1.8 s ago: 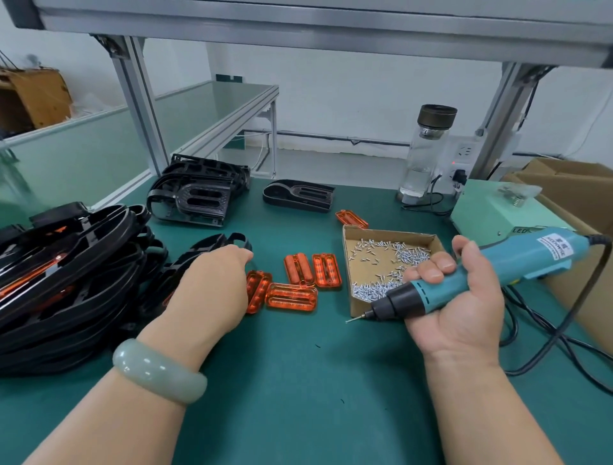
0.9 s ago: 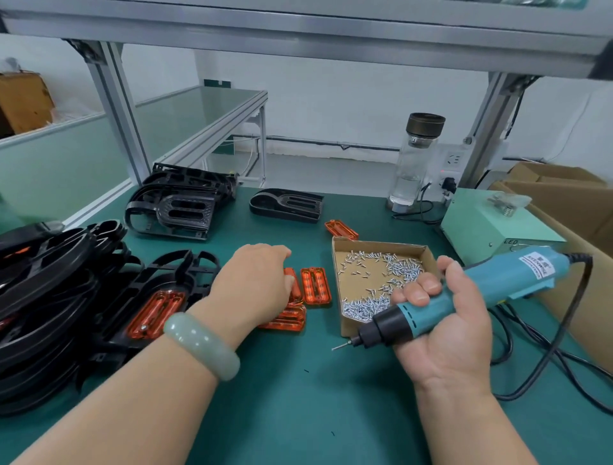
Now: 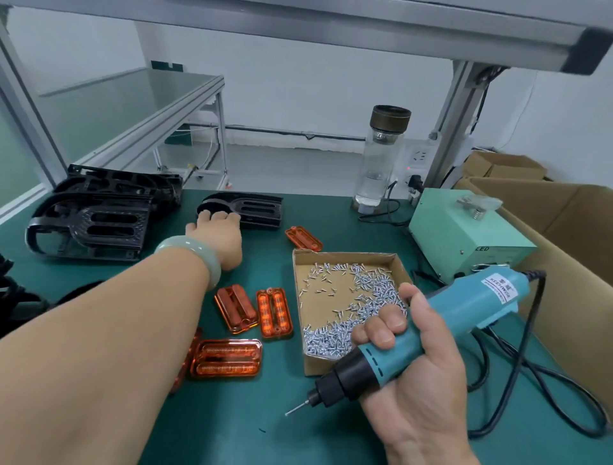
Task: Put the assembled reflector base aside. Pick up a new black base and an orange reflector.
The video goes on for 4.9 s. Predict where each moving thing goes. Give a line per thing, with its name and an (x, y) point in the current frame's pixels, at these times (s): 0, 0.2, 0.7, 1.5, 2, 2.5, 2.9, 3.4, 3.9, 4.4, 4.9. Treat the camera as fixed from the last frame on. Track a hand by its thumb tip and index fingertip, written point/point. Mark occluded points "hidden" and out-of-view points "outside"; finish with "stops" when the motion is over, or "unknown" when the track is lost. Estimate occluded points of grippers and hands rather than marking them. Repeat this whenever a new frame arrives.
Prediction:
teal electric screwdriver: (426, 331) (425, 333) (433, 335) (444, 338) (455, 337) (455, 346) (450, 343) (454, 342) (457, 341) (451, 341) (451, 340)
black plastic base: (244, 210) (237, 225) (245, 245) (255, 335) (220, 389) (239, 454) outside outside outside outside outside
orange reflector: (226, 359) (226, 359) (226, 359) (226, 359) (226, 359) (226, 359) (226, 359) (226, 359) (226, 359) (244, 350) (254, 342)
left hand: (222, 247)/(232, 217) (229, 253)/(231, 240) (232, 253)/(226, 250) (218, 331)/(238, 310) (180, 343)/(237, 329) (214, 428)/(237, 433) outside outside/(331, 397) outside/(284, 363) (235, 344)/(246, 316) (261, 342)/(264, 317)
right hand: (412, 298)/(406, 290) (410, 299)/(405, 292) (416, 295)/(416, 296) (443, 294)/(435, 291) (462, 294)/(452, 291) (461, 298)/(448, 295) (451, 297)/(439, 293) (454, 297)/(445, 295) stops

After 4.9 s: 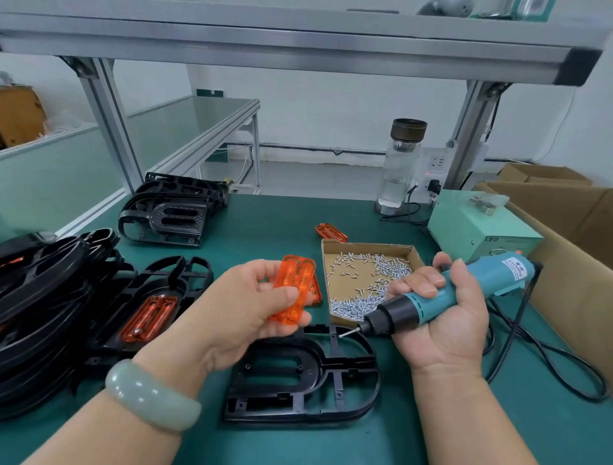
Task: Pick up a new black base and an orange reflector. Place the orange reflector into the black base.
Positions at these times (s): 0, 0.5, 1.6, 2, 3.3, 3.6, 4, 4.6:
orange reflector: (293, 289) (305, 301) (294, 329) (283, 342) (268, 360) (273, 364) (277, 371) (297, 359)
left hand: (298, 292)/(300, 275) (306, 288)/(310, 254) (281, 330)/(301, 310) (278, 321)/(286, 305) (271, 333)/(252, 315) (267, 333)/(260, 325) (277, 342)/(262, 341) (309, 330)/(303, 326)

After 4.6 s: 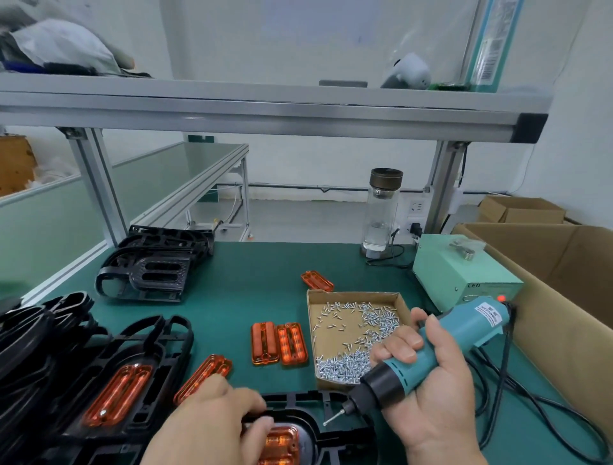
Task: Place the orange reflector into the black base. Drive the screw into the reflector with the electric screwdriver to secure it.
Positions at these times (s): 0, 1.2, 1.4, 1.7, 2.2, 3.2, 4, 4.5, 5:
teal electric screwdriver: (429, 353) (410, 354) (413, 354) (418, 350) (412, 345) (404, 357) (410, 356) (429, 355) (433, 347)
small silver screw: hidden hidden hidden hidden hidden (286, 397) (292, 397) (298, 390) (311, 418)
left hand: (291, 403)/(286, 396) (352, 323)/(362, 325) (336, 319)/(346, 326) (278, 337)/(286, 333) (250, 362)/(257, 373) (279, 392)/(288, 385) (285, 388)/(295, 412) (273, 399)/(278, 391) (295, 433)/(306, 423)
right hand: (424, 316)/(418, 313) (403, 317)/(393, 313) (405, 317)/(396, 313) (413, 316)/(404, 310) (440, 320)/(420, 289) (420, 336)/(412, 310) (419, 336)/(413, 309) (425, 317)/(425, 316) (420, 310)/(416, 315)

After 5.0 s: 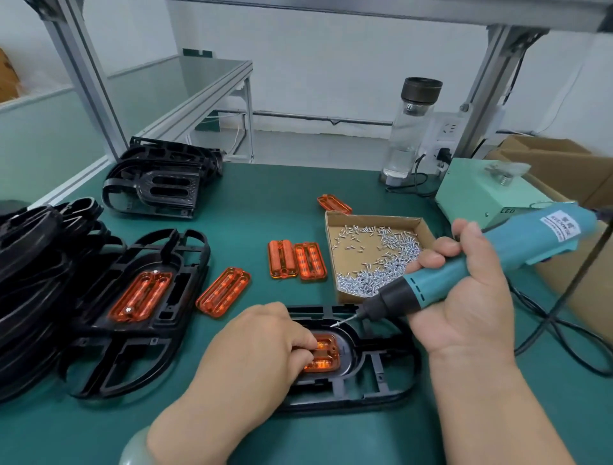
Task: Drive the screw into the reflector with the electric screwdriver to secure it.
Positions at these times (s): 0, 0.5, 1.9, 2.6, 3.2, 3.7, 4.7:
teal electric screwdriver: (474, 261) (467, 254) (390, 214) (375, 221) (450, 237) (470, 257) (502, 250)
small silver screw: (336, 324) (338, 344) (330, 346) (334, 354) (334, 354) hidden hidden
left hand: (318, 337)/(328, 329) (317, 339)/(327, 331) (330, 338)/(339, 324) (330, 335)/(338, 322) (328, 338)/(333, 324) (332, 334)/(339, 321) (373, 251)/(390, 231)
right hand: (465, 223)/(459, 229) (439, 223)/(437, 224) (326, 244)/(325, 210) (314, 252)/(320, 248) (385, 253)/(378, 232) (377, 272)/(385, 247) (481, 229)/(466, 217)

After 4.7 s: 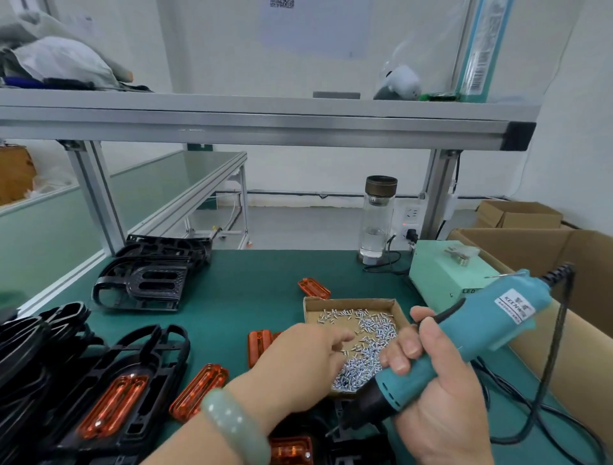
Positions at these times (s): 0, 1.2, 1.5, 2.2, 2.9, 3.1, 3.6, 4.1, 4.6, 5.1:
teal electric screwdriver: (445, 345) (436, 346) (429, 351) (411, 353) (403, 354) (401, 354) (400, 357) (416, 352) (388, 348) (373, 352)
small silver screw: hidden hidden hidden hidden hidden (293, 386) (298, 388) (301, 394) (288, 442) (286, 458)
left hand: (344, 342)/(359, 319) (341, 338)/(342, 322) (312, 308)/(317, 333) (257, 376)/(265, 372) (276, 385)/(285, 383) (277, 387)/(287, 398) (278, 388)/(284, 410) (247, 432)/(249, 426) outside/(281, 426) outside/(282, 429)
right hand: (424, 325)/(412, 312) (407, 324)/(398, 316) (419, 320)/(409, 315) (408, 325)/(400, 315) (401, 326)/(398, 314) (395, 328)/(397, 312) (388, 331)/(397, 317) (401, 324)/(406, 314) (362, 328)/(368, 320) (343, 338)/(346, 327)

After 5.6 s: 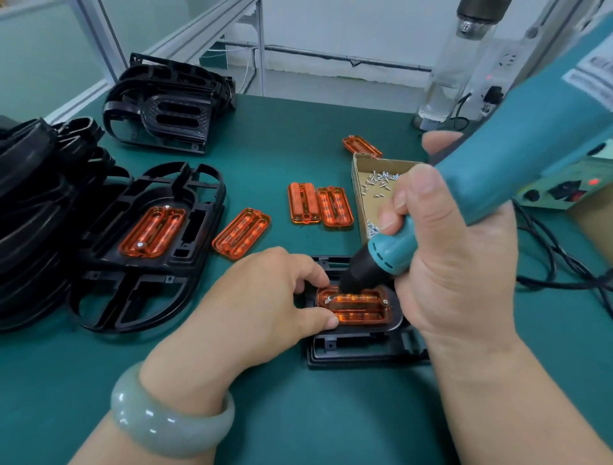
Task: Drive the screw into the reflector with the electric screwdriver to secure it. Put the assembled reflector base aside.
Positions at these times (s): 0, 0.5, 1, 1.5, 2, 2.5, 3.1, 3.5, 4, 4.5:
teal electric screwdriver: (484, 173) (437, 122) (421, 126) (420, 129) (457, 127) (551, 172) (569, 223) (573, 226) (580, 230) (557, 230)
black plastic base: (374, 316) (374, 316) (374, 316) (374, 316) (374, 316) (374, 316) (374, 316) (407, 316) (224, 179) (188, 179)
orange reflector: (354, 307) (354, 307) (354, 307) (354, 307) (354, 307) (354, 307) (354, 307) (376, 320) (221, 208) hidden
left hand: (341, 316)/(332, 277) (344, 319)/(341, 303) (345, 316)/(340, 297) (346, 318)/(350, 300) (341, 315)/(338, 278) (341, 315)/(340, 277) (364, 266)/(356, 255) (397, 363)/(382, 297) (270, 216)/(222, 132) (213, 193)/(172, 152)
right hand: (408, 166)/(421, 147) (349, 160)/(339, 115) (318, 173)/(338, 171) (320, 176)/(329, 176) (358, 163)/(356, 149) (497, 149)/(492, 148) outside/(580, 181) outside/(574, 185) outside/(591, 189) (596, 185)/(558, 187)

